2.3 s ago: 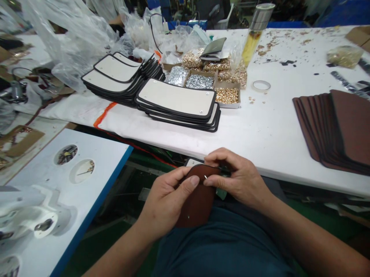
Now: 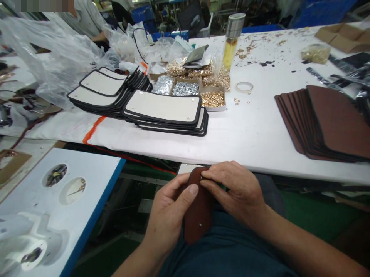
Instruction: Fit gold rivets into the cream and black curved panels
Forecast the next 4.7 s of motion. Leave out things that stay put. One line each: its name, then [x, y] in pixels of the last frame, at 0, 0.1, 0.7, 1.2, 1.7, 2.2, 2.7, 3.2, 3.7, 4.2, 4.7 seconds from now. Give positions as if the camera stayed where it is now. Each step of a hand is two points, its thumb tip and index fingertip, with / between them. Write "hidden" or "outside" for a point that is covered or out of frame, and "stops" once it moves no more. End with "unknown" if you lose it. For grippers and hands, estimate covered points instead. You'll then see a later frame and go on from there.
cream and brown curved panel with black edging: [198, 200] [202, 201] [199, 197] [207, 196] [214, 194] [209, 175] [206, 174] [208, 175] [209, 179] [198, 183] [191, 150]
small metal rivet: hidden hidden [206, 180] [222, 170] [238, 161] [255, 151] [221, 156] [222, 157] [226, 148] [231, 138] [236, 128]
left hand: [200, 184]/[202, 173] [204, 188]/[204, 174] [201, 185]/[199, 178] [217, 186]/[221, 167] [220, 177]/[220, 174] [216, 155]/[216, 152] [217, 154]/[224, 156] [219, 156]/[226, 157] [221, 161]/[232, 158] [212, 169]/[219, 162] [144, 146]/[144, 141]
right hand: [205, 181]/[203, 179] [206, 181]/[203, 180] [206, 182]/[207, 182] [219, 184]/[223, 184] [224, 182]/[224, 182] [253, 154]/[254, 157] [224, 159]/[223, 162] [224, 158]/[224, 163] [225, 159]/[224, 153] [224, 163]/[220, 166] [244, 125]/[234, 133]

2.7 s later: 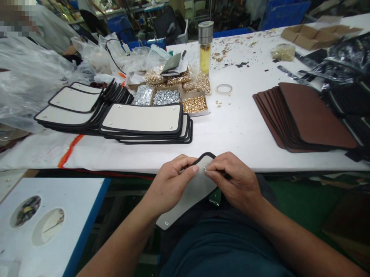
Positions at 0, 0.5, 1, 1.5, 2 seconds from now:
cream and brown curved panel with black edging: [191, 191] [193, 191] [195, 195] [184, 202] [174, 166]
small metal rivet: [205, 168] [207, 168] [209, 158] [212, 148] [215, 137]
left hand: [200, 167]/[208, 167] [202, 169]/[211, 168] [205, 174]/[216, 169] [197, 183]/[203, 175] [120, 170]/[122, 162]
right hand: [208, 171]/[207, 174] [209, 169]/[209, 175] [210, 170]/[209, 163] [208, 176]/[205, 178] [223, 134]/[217, 141]

